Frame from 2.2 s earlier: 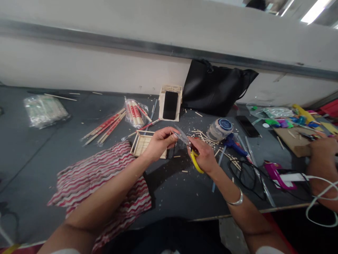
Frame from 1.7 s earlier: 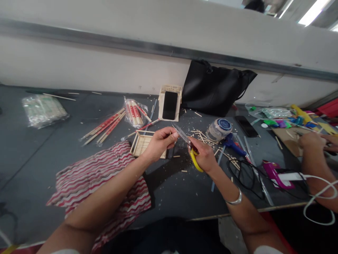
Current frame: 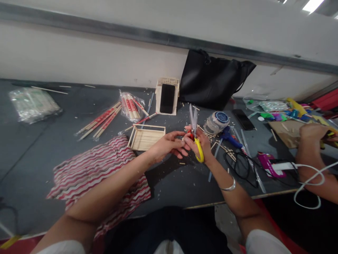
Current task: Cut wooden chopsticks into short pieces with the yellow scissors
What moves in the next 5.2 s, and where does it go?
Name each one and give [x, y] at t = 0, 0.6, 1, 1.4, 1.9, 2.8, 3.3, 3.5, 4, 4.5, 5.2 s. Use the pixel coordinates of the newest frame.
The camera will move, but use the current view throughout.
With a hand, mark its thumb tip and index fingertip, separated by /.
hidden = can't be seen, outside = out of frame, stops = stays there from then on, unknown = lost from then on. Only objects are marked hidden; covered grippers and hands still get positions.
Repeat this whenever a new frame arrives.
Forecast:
yellow and red handled scissors: [195, 136] [197, 139] [192, 141] [192, 143] [199, 145] [200, 147] [200, 148] [201, 148] [201, 149] [205, 146] [203, 142]
small bunch of short wooden chopstick pieces: [183, 142] [183, 135] [182, 137] [183, 137] [187, 142] [187, 142] [187, 143] [188, 143] [188, 143] [188, 141] [185, 133]
left hand: [187, 144]/[188, 136] [187, 138]/[185, 138] [186, 142]/[186, 141] [185, 142]/[186, 140] [190, 142]/[190, 144] [190, 141]/[189, 143] [190, 142]/[189, 144] [192, 142]/[190, 145] [191, 143]/[190, 146] [192, 139]/[190, 142] [190, 136]/[188, 136]
right hand: [185, 137]/[185, 129] [185, 141]/[187, 127] [184, 142]/[182, 130] [183, 143]/[182, 130] [185, 147]/[190, 131] [185, 147]/[195, 125] [185, 149]/[193, 128] [185, 149]/[195, 126] [185, 149]/[196, 126] [189, 147]/[200, 126] [193, 146]/[195, 132]

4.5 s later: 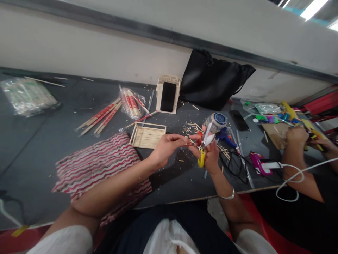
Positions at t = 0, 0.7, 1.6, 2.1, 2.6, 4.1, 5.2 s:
yellow and red handled scissors: [203, 145] [202, 142] [191, 144] stops
small bunch of short wooden chopstick pieces: [188, 141] [186, 133] [179, 133] stops
left hand: [192, 140]/[190, 142] [191, 137]/[188, 136] [182, 132]/[178, 136] [183, 136]/[179, 139] [183, 137]/[180, 139] [184, 135]/[179, 139] [184, 134]/[176, 140]
right hand: [188, 146]/[199, 126] [192, 145]/[194, 133] [187, 144]/[185, 133] [187, 146]/[184, 135] stops

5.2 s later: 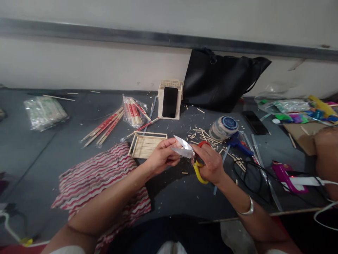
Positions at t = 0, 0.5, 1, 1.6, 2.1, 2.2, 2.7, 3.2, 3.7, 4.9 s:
yellow and red handled scissors: [194, 157] [193, 156] [194, 157] [194, 156] [193, 157] [193, 157] [194, 156] [209, 153] [207, 149] [207, 149]
small bunch of short wooden chopstick pieces: [178, 145] [178, 145] [178, 144] [178, 144] [178, 144] [178, 145] [177, 144] [189, 150] [192, 154] [191, 151]
left hand: [184, 146]/[176, 152] [183, 144]/[177, 152] [185, 152]/[172, 152] [184, 146]/[175, 152] [185, 149]/[173, 153] [186, 148]/[173, 154] [183, 144]/[174, 153] [192, 146]/[187, 154] [198, 154]/[192, 159] [195, 152]/[192, 154]
right hand: [195, 156]/[187, 145] [195, 156]/[187, 146] [195, 158]/[187, 145] [196, 157]/[187, 145] [195, 157]/[187, 146] [195, 157]/[186, 146] [197, 157]/[187, 145] [194, 153]/[197, 143] [194, 151]/[197, 142] [194, 149]/[197, 141]

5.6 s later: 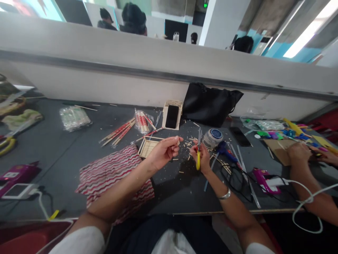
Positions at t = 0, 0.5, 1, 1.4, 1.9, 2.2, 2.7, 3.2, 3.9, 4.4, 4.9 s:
yellow and red handled scissors: [199, 150] [201, 139] [193, 143] [193, 142] [193, 143] [193, 142] [194, 142] [187, 141] [237, 154] [241, 165] [234, 167]
left hand: [182, 137]/[182, 140] [187, 138]/[183, 145] [185, 140]/[177, 147] [184, 138]/[177, 148] [184, 138]/[184, 146] [185, 138]/[182, 146] [182, 140]/[181, 144] [182, 139]/[183, 143] [182, 142]/[182, 143] [179, 155]/[177, 161] [176, 157]/[175, 160]
right hand: [191, 147]/[193, 142] [184, 149]/[191, 133] [180, 149]/[184, 135] [179, 148]/[183, 135] [180, 148]/[184, 135] [181, 148]/[185, 134] [180, 148]/[187, 132] [175, 149]/[179, 138] [224, 156]/[231, 147] [228, 163]/[237, 157] [223, 169]/[229, 161]

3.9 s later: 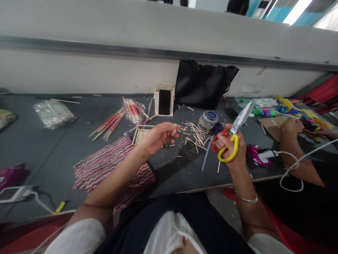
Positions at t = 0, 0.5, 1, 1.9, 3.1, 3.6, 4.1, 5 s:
yellow and red handled scissors: [232, 133] [236, 144] [229, 147] [234, 145] [233, 147] [242, 136] [235, 137] [216, 142]
small bunch of short wooden chopstick pieces: [176, 130] hidden hidden hidden [169, 141] stops
left hand: [177, 127]/[176, 128] [174, 141]/[174, 147] [172, 144]/[172, 146] [170, 141]/[167, 143] [204, 160]/[203, 162] [216, 192]/[222, 197] [228, 206]/[244, 221] [172, 135]/[173, 138]
right hand: [219, 137]/[227, 127] [223, 144]/[232, 137] [218, 150]/[224, 141] [226, 148]/[226, 140] [239, 153]/[219, 137] [239, 137]/[230, 128] [232, 137]/[226, 129] [214, 144]/[208, 137]

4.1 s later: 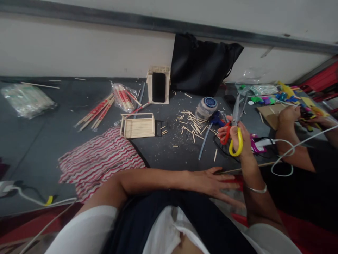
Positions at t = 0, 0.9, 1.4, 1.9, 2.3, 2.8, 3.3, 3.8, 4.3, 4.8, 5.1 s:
yellow and red handled scissors: [234, 125] [214, 131] [213, 132] [210, 130] [203, 130] [203, 131] [206, 132] [187, 130] [196, 122] [192, 120] [191, 119]
left hand: [223, 192]/[237, 205] [167, 124]/[168, 127] [162, 126]/[162, 129] [164, 129]/[166, 128] [162, 123]/[165, 122] [169, 131]/[168, 134] [176, 133]/[176, 134] [164, 125]/[166, 129] [168, 127]/[168, 129] [165, 134]/[166, 135] [171, 130]/[172, 131]
right hand: [232, 125]/[225, 117] [211, 133]/[205, 126] [210, 133]/[204, 126] [207, 132]/[201, 125] [199, 132]/[193, 124] [198, 133]/[194, 125] [197, 130]/[199, 121] [189, 134]/[185, 127] [186, 126]/[188, 117] [181, 123]/[185, 115] [181, 124]/[184, 116]

